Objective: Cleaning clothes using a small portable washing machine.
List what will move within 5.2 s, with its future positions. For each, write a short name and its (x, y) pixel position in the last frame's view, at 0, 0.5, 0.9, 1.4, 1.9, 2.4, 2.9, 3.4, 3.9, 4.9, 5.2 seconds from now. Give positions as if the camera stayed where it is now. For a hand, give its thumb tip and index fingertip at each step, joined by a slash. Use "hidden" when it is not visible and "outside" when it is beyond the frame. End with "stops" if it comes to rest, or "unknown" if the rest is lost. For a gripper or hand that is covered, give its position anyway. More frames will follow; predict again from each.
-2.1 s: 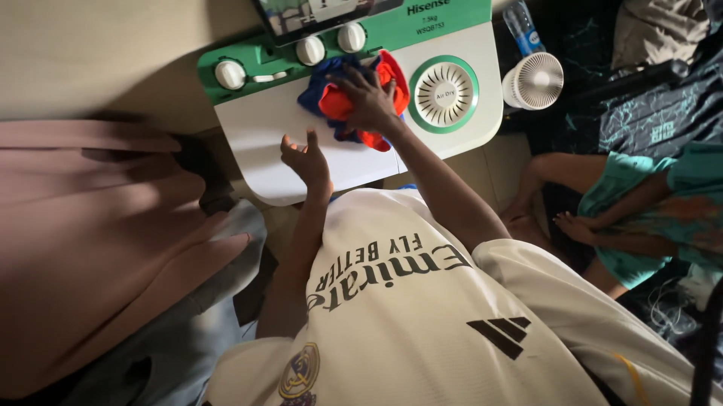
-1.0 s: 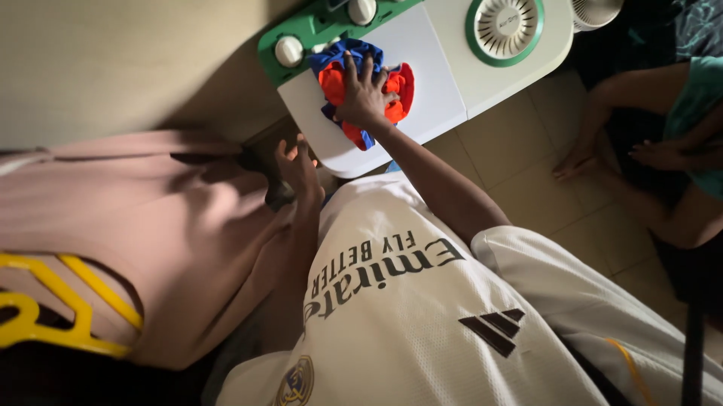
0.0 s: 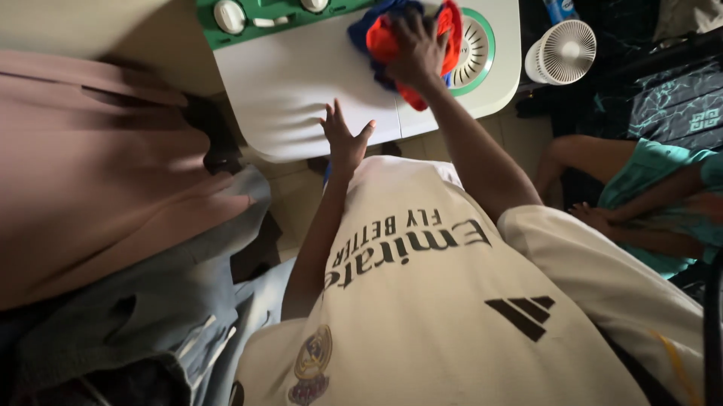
red and blue cloth: (409, 50) (418, 56) (419, 78) (417, 52) (413, 87) (431, 97) (368, 109) (396, 110) (433, 90) (420, 70) (422, 66)
left hand: (373, 123)/(333, 99) (374, 149)/(357, 109) (374, 152)/(360, 109) (371, 150)/(365, 107) (360, 135)/(359, 97) (345, 117)/(350, 86) (331, 129)/(329, 106) (343, 127)/(299, 107) (385, 91)/(330, 76) (400, 109)/(335, 83) (406, 111)/(337, 83)
right hand: (384, 77)/(390, 19) (383, 73)/(408, 15) (395, 106)/(401, 54) (391, 62)/(400, 16) (386, 110)/(394, 61) (415, 106)/(426, 70) (360, 116)/(350, 82) (387, 128)/(367, 98) (425, 92)/(414, 66) (388, 84)/(417, 32) (400, 83)/(421, 25)

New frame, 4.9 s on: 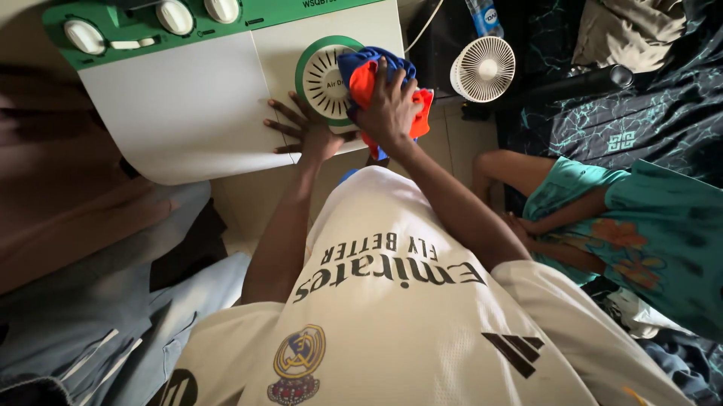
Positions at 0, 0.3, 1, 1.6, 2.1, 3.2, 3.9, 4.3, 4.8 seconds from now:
red and blue cloth: (384, 97) (386, 91) (378, 71) (368, 78) (355, 34) (362, 39) (402, 88) (403, 42) (405, 45)
left hand: (359, 131)/(288, 95) (365, 134)/(291, 95) (361, 136)/(288, 96) (353, 138)/(283, 97) (354, 130)/(274, 86) (368, 132)/(287, 88) (378, 125)/(304, 90) (385, 126)/(308, 84) (387, 132)/(311, 86)
right hand: (348, 106)/(383, 55) (361, 106)/(388, 48) (352, 81)/(374, 26) (346, 87)/(371, 34) (330, 43)/outside (348, 62)/(336, 5) (380, 103)/(393, 52) (387, 53)/(386, 0) (373, 55)/outside

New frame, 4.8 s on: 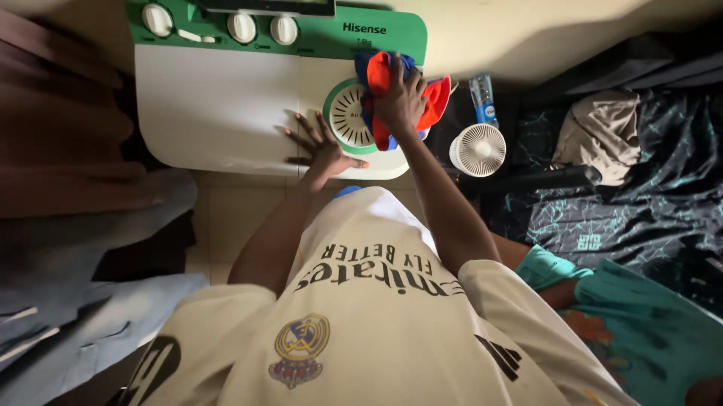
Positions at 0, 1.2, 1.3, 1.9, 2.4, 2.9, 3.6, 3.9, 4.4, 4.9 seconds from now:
red and blue cloth: (400, 95) (403, 93) (403, 93) (403, 106) (408, 109) (409, 99) (411, 136) (411, 130) (418, 91) (422, 142)
left hand: (371, 164)/(312, 110) (372, 174)/(319, 118) (372, 175)/(319, 118) (374, 177)/(324, 119) (374, 173)/(324, 117) (375, 175)/(327, 117) (374, 180)/(326, 123) (375, 180)/(324, 122) (384, 175)/(335, 116) (387, 175)/(334, 115)
right hand: (371, 97)/(400, 46) (387, 102)/(392, 60) (385, 100)/(389, 58) (386, 113)/(394, 76) (398, 110)/(400, 81) (396, 104)/(396, 72) (389, 136)/(406, 107) (389, 135)/(408, 99) (402, 99)/(408, 63) (400, 143)/(424, 111)

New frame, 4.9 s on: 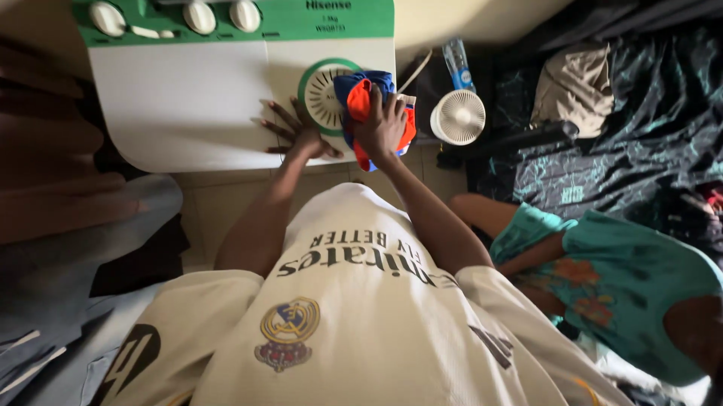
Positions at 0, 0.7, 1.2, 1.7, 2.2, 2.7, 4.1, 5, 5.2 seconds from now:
red and blue cloth: (375, 116) (378, 87) (376, 63) (380, 99) (379, 66) (383, 75) (390, 75) (384, 59) (383, 76)
left hand: (347, 153)/(288, 97) (351, 151)/(296, 95) (352, 142)/(298, 86) (353, 141)/(295, 89) (354, 141)/(298, 86) (356, 143)/(297, 88) (360, 139)/(306, 83) (355, 134)/(302, 75) (353, 134)/(301, 76)
right hand: (354, 119)/(373, 84) (360, 88)/(375, 53) (357, 71)/(366, 28) (354, 107)/(379, 68) (361, 76)/(367, 32) (358, 86)/(371, 44) (367, 83)/(383, 43) (367, 63)/(377, 27) (365, 77)/(377, 42)

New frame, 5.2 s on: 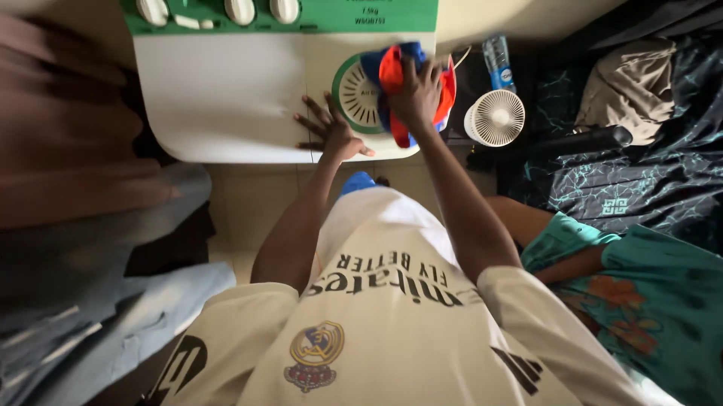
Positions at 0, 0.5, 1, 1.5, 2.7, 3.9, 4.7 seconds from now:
red and blue cloth: (409, 90) (407, 139) (426, 142) (428, 136) (397, 149) (374, 156) (378, 149)
left hand: (376, 152)/(321, 92) (374, 146)/(316, 97) (393, 151)/(339, 95) (398, 138)/(365, 101) (356, 198)/(320, 138) (367, 187)/(326, 160) (368, 177)/(315, 152)
right hand: (389, 91)/(404, 54) (387, 149)/(391, 113) (407, 148)/(409, 118) (418, 134)/(429, 103) (371, 160)/(358, 122) (354, 170)/(336, 130) (353, 171)/(344, 122)

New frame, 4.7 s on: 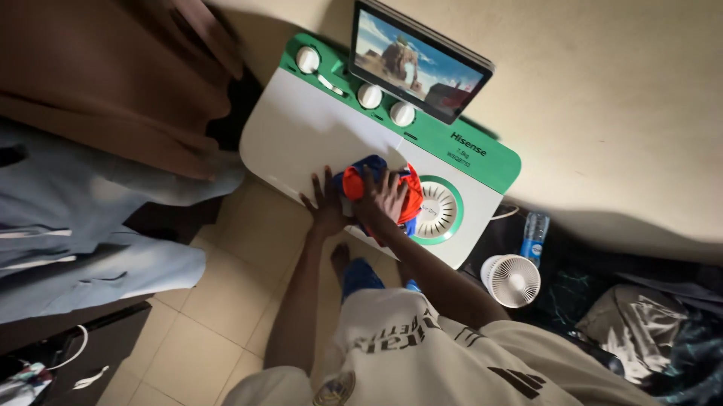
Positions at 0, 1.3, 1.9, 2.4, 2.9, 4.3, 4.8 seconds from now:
red and blue cloth: (381, 197) (375, 189) (374, 173) (377, 157) (389, 151) (378, 148) (383, 155)
left hand: (362, 219)/(334, 178) (351, 211)/(334, 169) (344, 207)/(332, 162) (337, 194)/(334, 154) (326, 182)/(334, 169) (324, 167)/(334, 160) (320, 175)/(343, 162)
right hand: (355, 203)/(368, 165) (354, 185)/(373, 152) (359, 172)/(367, 138) (359, 153)/(378, 122) (372, 145)/(402, 122) (363, 142)/(395, 118) (366, 151)/(398, 128)

